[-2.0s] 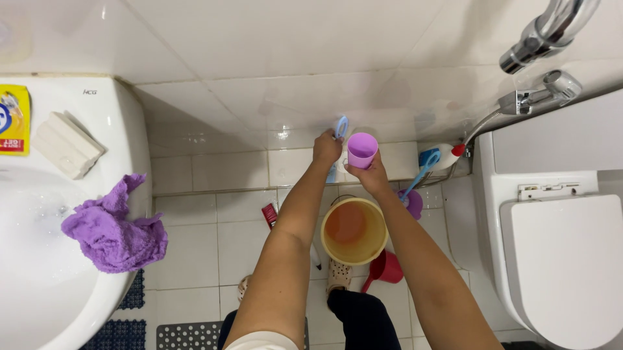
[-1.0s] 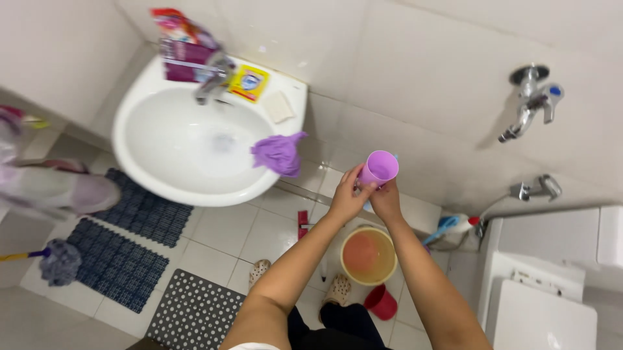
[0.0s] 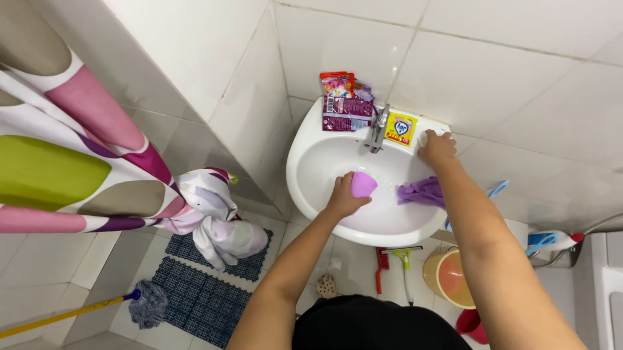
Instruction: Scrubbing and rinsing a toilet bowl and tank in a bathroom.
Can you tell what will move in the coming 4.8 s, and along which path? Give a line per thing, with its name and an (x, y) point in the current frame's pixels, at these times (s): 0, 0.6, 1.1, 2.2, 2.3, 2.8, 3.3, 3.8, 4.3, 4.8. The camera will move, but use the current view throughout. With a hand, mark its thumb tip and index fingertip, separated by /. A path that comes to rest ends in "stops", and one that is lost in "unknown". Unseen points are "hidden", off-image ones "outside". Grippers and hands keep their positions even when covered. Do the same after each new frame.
purple plastic cup: (362, 185) (368, 169) (369, 170) (362, 176) (361, 173) (348, 166) (350, 158) (353, 161) (361, 160) (364, 159)
white soap bar: (424, 141) (390, 165) (394, 160) (360, 148) (361, 150) (361, 154) (371, 145) (361, 156) (369, 158) (369, 148)
left hand: (370, 200)/(353, 172) (371, 181)/(359, 154) (371, 184)/(369, 151) (356, 151)/(350, 146) (367, 170)/(349, 142) (357, 165)/(349, 141) (354, 168)/(345, 145) (356, 173)/(347, 149) (367, 169)/(356, 147) (369, 170)/(357, 148)
right hand: (420, 151)/(428, 132) (382, 160)/(382, 151) (389, 141)/(387, 147) (357, 132)/(357, 135) (356, 138)/(357, 134) (355, 142)/(361, 133) (358, 139)/(372, 129) (354, 142)/(356, 139) (367, 146)/(367, 150) (371, 136)/(372, 135)

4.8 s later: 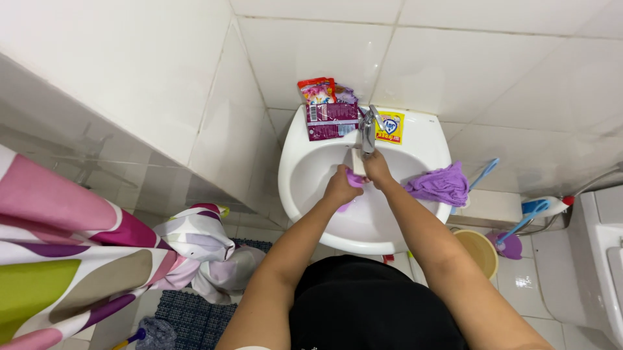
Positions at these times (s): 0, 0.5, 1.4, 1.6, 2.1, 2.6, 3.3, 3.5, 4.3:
purple plastic cup: (354, 180) (347, 179) (346, 179) (343, 177) (340, 173) (345, 175) (349, 184) stops
left hand: (361, 192)/(346, 169) (357, 189)/(342, 162) (357, 192)/(343, 165) (359, 189)/(344, 164) (353, 188)/(343, 160) (354, 187)/(345, 152) (353, 160)/(351, 152) (345, 155)/(345, 158) (350, 152)/(354, 155)
right hand: (359, 152)/(359, 150) (344, 161)/(356, 151) (347, 167)/(356, 150) (349, 160)/(359, 152) (352, 163)/(353, 158) (346, 163)/(356, 153) (359, 158)/(356, 154) (363, 158)/(359, 161) (368, 153)/(364, 160)

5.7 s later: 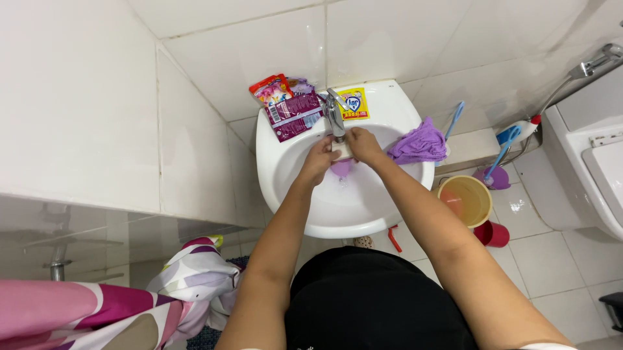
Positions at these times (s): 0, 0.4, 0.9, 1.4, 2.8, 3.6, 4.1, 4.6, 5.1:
purple plastic cup: (341, 168) (341, 168) (341, 168) (333, 163) (343, 176) (334, 159) (328, 164) (328, 164) (332, 183)
white soap bar: (342, 151) (336, 149) (331, 148) (367, 122) (377, 119) stops
maroon detergent sachet: (295, 116) (295, 116) (295, 116) (295, 116) (295, 116) (295, 117) (303, 134) (290, 140) (329, 163)
chrome faucet lever: (338, 99) (338, 99) (338, 99) (338, 99) (338, 99) (338, 99) (338, 99) (320, 109) (328, 128)
left hand: (339, 151)/(339, 138) (320, 141)/(325, 140) (328, 151)/(322, 137) (329, 159)/(325, 154) (330, 154)/(329, 151) (291, 124)/(284, 114) (291, 138)/(280, 134) (272, 149)/(272, 149) (317, 162)/(315, 163)
right hand: (344, 135)/(345, 137) (336, 148)/(334, 139) (333, 150)/(337, 143) (367, 126)/(371, 121) (340, 174)/(338, 167) (338, 170)/(334, 168) (339, 149)/(339, 148) (325, 112)/(333, 121) (326, 195)/(328, 171)

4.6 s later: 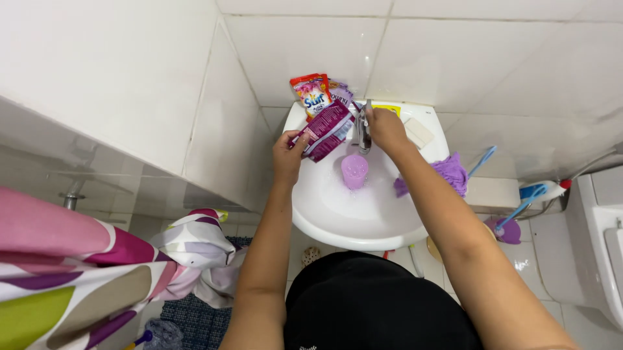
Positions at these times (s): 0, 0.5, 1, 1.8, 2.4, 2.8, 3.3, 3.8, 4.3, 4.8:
purple plastic cup: (354, 171) (356, 187) (363, 205) (340, 207) (441, 249) outside outside (577, 336) (531, 301) (572, 323)
maroon detergent sachet: (325, 130) (365, 170) (371, 199) (305, 128) (412, 82) stops
red water dipper: (474, 282) (474, 282) (474, 282) (474, 282) (474, 282) (474, 282) (474, 282) (474, 282) (490, 288) (541, 319)
chrome faucet lever: (369, 110) (381, 70) stops
left hand: (306, 135)/(306, 135) (350, 163)/(347, 163) (365, 187)/(358, 190) (297, 139)/(273, 126) (380, 194)/(387, 190) outside/(591, 311) outside (554, 338)/(561, 319) (518, 305)/(523, 288) (546, 326)/(557, 307)
right hand: (369, 113)/(374, 124) (344, 195)/(354, 172) (350, 208)/(358, 186) (331, 214)/(349, 193) (403, 240)/(430, 216) (571, 342)/(601, 324) outside (511, 326)/(508, 327) (473, 290)/(471, 294) (538, 333)/(534, 333)

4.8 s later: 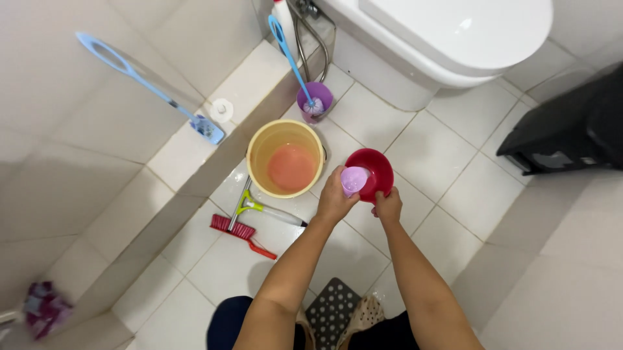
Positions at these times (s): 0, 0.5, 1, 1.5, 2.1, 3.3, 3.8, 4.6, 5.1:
red water dipper: (371, 174) (331, 192) outside hidden outside outside outside hidden outside
left hand: (357, 195)/(344, 167) (253, 275)/(212, 194) outside unknown
right hand: (381, 190)/(381, 191) (351, 242)/(379, 228) outside unknown

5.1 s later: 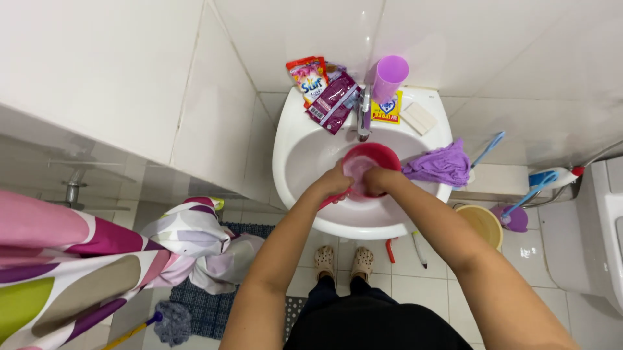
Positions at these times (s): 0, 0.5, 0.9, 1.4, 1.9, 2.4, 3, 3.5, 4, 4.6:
red water dipper: (368, 171) (375, 172) (349, 171) (349, 201) stops
purple cloth: (441, 165) (441, 165) (411, 163) (416, 152) (417, 156) (411, 163) (403, 165) (385, 163) (404, 152) (432, 154)
left hand: (352, 177)/(349, 157) (358, 179)/(357, 156) (329, 166)/(326, 164) (402, 162)/(405, 136) (406, 152)/(406, 132) (407, 145)/(405, 144) (399, 145)/(402, 154) (375, 141)/(381, 146) (392, 141)/(394, 139) (360, 173)/(356, 171)
right hand: (360, 166)/(361, 164) (369, 184)/(364, 180) (421, 162)/(432, 145) (418, 135)/(418, 132) (440, 151)/(431, 147) (436, 152)/(423, 149) (417, 157)/(406, 156) (386, 156)/(380, 160) (402, 150)/(412, 149) (396, 163)/(395, 154)

